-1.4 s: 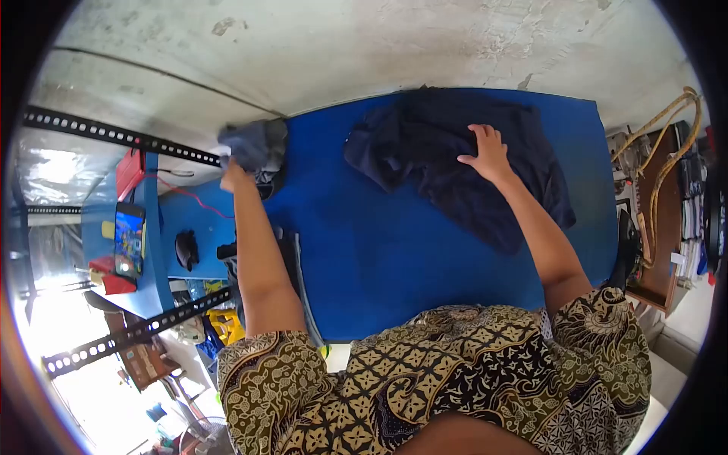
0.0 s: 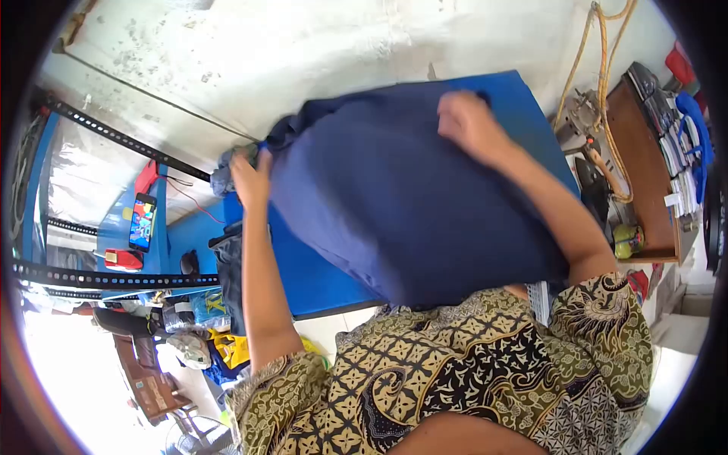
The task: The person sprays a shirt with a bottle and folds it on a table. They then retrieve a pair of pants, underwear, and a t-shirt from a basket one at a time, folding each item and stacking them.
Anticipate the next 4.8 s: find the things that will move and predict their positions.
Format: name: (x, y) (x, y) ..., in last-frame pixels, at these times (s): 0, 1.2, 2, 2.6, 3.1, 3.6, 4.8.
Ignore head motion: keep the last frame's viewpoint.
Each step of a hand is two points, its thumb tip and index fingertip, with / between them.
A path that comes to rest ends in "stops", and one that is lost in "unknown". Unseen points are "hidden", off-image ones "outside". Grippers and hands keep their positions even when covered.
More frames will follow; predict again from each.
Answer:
navy t-shirt with white print: (409, 193) (407, 208) (407, 141) (367, 95) (403, 208) (417, 230) (403, 218)
left hand: (269, 157)/(244, 157) (283, 281)/(288, 277) (196, 182)/(199, 169) (165, 214)/(160, 197) (301, 304)/(294, 293) (296, 204)/(287, 208) (307, 297)/(300, 310)
right hand: (451, 129)/(453, 113) (530, 222)/(533, 221) (559, 70)/(556, 32) (579, 76)/(562, 59) (550, 215)/(544, 207) (491, 132)/(497, 129) (528, 244)/(545, 233)

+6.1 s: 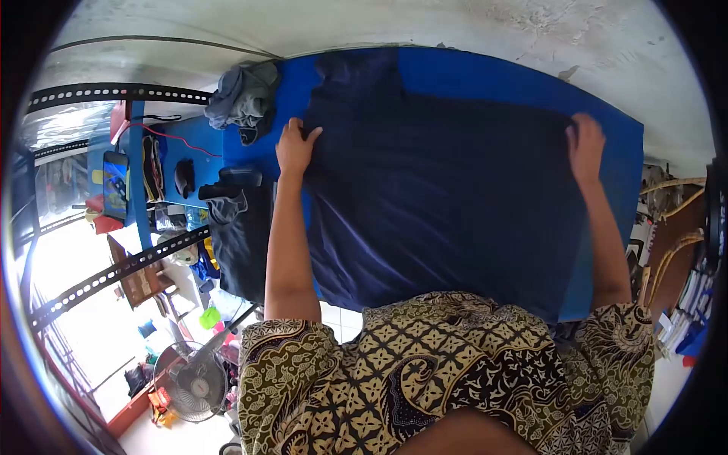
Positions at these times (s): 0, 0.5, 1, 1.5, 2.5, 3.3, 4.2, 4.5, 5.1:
navy t-shirt with white print: (438, 193) (434, 167) (420, 147) (422, 122) (455, 132) (471, 161) (454, 153) (455, 175) (449, 170)
left hand: (308, 125)/(296, 129) (318, 228)/(308, 233) (340, 250)/(334, 255) (271, 178)/(284, 173) (380, 175)/(366, 153) (355, 161)/(346, 153) (330, 105)/(320, 99) (322, 101)/(311, 100) (338, 177)/(335, 164)
right hand: (572, 133)/(575, 119) (545, 248)/(562, 244) (547, 237)/(551, 236) (589, 169)/(585, 160) (415, 144)/(406, 119) (439, 178)/(438, 161) (549, 133)/(549, 114) (586, 129)/(582, 114) (542, 189)/(544, 178)

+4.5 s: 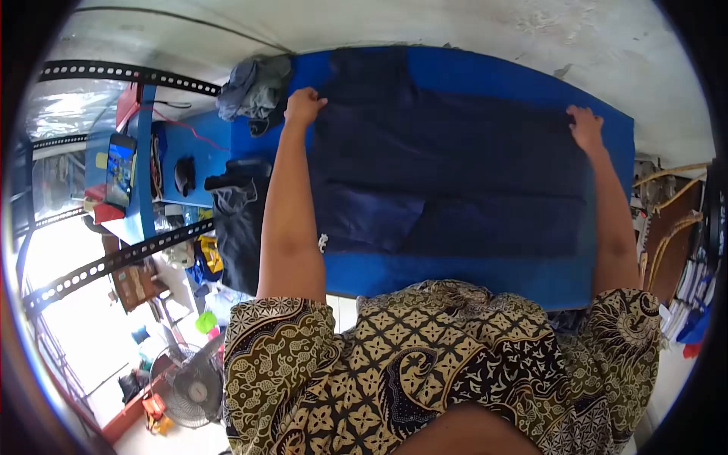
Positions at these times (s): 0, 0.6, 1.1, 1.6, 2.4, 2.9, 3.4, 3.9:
navy t-shirt with white print: (449, 174) (443, 169) (456, 157) (463, 171) (460, 159) (455, 155) (396, 172) (399, 168)
left hand: (320, 102)/(310, 101) (335, 174)/(332, 161) (347, 167)/(339, 168) (374, 176)/(367, 166) (456, 192)/(462, 181) (461, 205)/(466, 196) (346, 174)/(344, 154) (372, 184)/(356, 162)
right hand: (576, 126)/(571, 112) (534, 184)/(536, 173) (429, 148)/(432, 138) (427, 176)/(420, 166) (572, 193)/(572, 184) (568, 180)/(572, 175) (425, 192)/(429, 160) (457, 175)/(477, 158)

